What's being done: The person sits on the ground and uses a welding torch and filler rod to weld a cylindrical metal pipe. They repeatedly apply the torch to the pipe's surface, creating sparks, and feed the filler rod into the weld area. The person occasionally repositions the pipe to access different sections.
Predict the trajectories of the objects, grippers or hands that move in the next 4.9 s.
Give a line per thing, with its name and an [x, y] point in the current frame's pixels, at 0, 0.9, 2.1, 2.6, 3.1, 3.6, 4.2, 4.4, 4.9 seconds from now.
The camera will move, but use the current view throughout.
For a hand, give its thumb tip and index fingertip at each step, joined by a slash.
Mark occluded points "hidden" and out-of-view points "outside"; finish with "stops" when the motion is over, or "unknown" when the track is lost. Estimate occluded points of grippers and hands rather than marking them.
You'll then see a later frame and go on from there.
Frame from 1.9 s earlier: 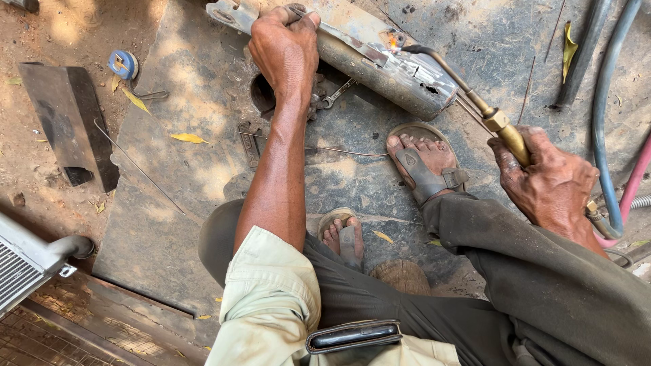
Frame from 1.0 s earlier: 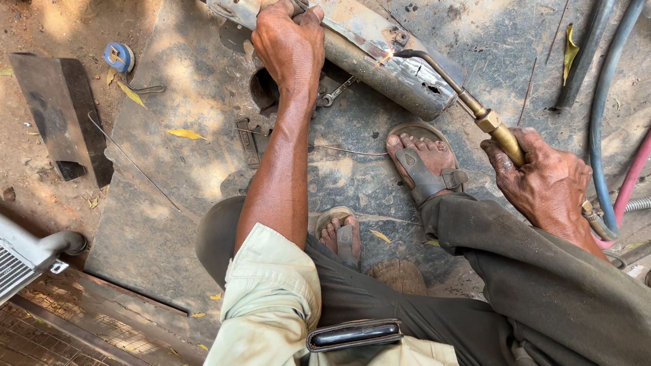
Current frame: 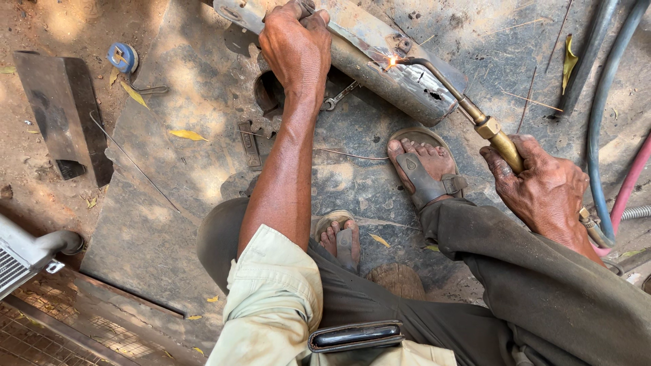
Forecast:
brass gas welding torch: [487, 127] [488, 127] [512, 127] [529, 128] [468, 113] [481, 118] stops
thin filler rod: [325, 150] [325, 150] [325, 150] [365, 155] [343, 156] [276, 162] [275, 151] stops
narrow metal strip: [357, 42] [357, 41] hidden [340, 54] stops
left hand: [323, 13]/[310, 7] [323, 12]/[312, 8] [327, 137]/[327, 134] [355, 145]/[351, 145] [312, 139]/[310, 128] [335, 124]/[333, 116] [332, 120]/[326, 110] stops
right hand: [486, 155]/[503, 143] [495, 152]/[509, 142] [498, 158]/[507, 157] [504, 159]/[516, 157] [461, 144]/[475, 135] [471, 146]/[484, 142] stops

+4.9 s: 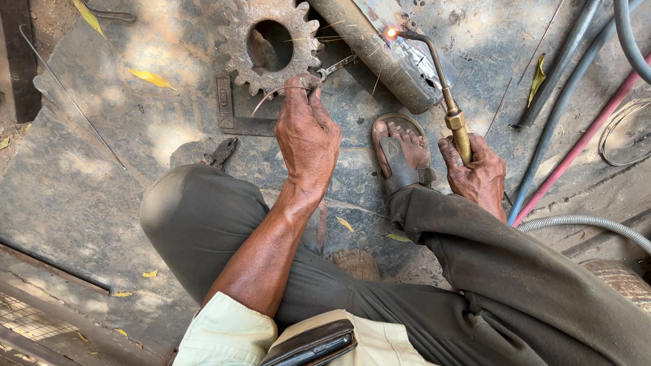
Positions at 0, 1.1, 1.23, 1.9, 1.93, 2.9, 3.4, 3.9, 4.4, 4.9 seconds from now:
brass gas welding torch: [455, 120] [454, 121] [454, 122] [454, 122] [454, 122] [451, 100] [445, 130] [357, 149] [368, 153] [379, 156]
thin filler rod: [293, 87] [291, 88] [290, 89] [292, 89] [293, 89] [296, 90] [405, 192] [408, 203] [367, 206] [359, 203]
metal-handled hammer: [559, 63] [559, 63] [559, 63] [559, 63] [559, 63] [559, 63] [559, 63] [554, 44] [523, 99] [448, 71]
left hand: [319, 93]/[315, 81] [319, 91]/[315, 80] [320, 91]/[315, 80] [321, 91]/[316, 80] [321, 91]/[316, 80] [320, 91]/[316, 79] [382, 134]/[382, 117] [381, 154]/[367, 146] [386, 163]/[381, 151] [395, 172]/[395, 154]
right hand: [442, 145]/[453, 145] [441, 147]/[452, 147] [441, 146]/[452, 147] [442, 147]/[452, 147] [442, 147]/[453, 146] [440, 127]/[447, 126] [448, 165]/[453, 131] [532, 40]/[558, 32] [513, 121]/[522, 93] [438, 106]/[447, 68]

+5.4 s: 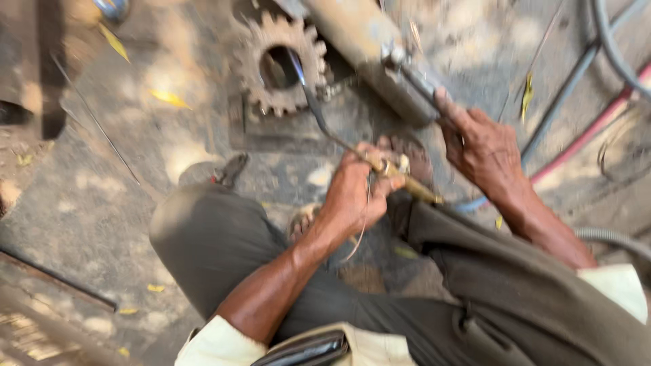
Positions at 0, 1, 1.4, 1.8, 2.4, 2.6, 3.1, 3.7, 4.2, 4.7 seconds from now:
brass gas welding torch: [384, 168] [386, 166] [387, 163] [392, 162] [461, 138] [499, 129] [488, 116] stops
thin filler rod: [366, 208] [363, 207] [367, 204] [370, 201] [346, 115] [282, 101] [271, 106] [277, 108] stops
metal-handled hammer: [435, 100] [446, 81] [434, 108] [518, 106] [504, 105] stops
left hand: [399, 181]/[396, 165] [398, 179]/[397, 163] [402, 180]/[397, 162] [408, 178]/[396, 162] [366, 128]/[376, 114] [299, 102]/[301, 92] [296, 100]/[276, 100] [295, 103]/[281, 102] stops
right hand: [442, 125]/[438, 92] [445, 114]/[451, 83] [436, 130]/[436, 99] [506, 126]/[511, 108] [460, 179]/[473, 143] [500, 164]/[512, 143] [492, 154]/[518, 155] [489, 154]/[509, 149] [490, 150]/[503, 139] [488, 150]/[502, 138]

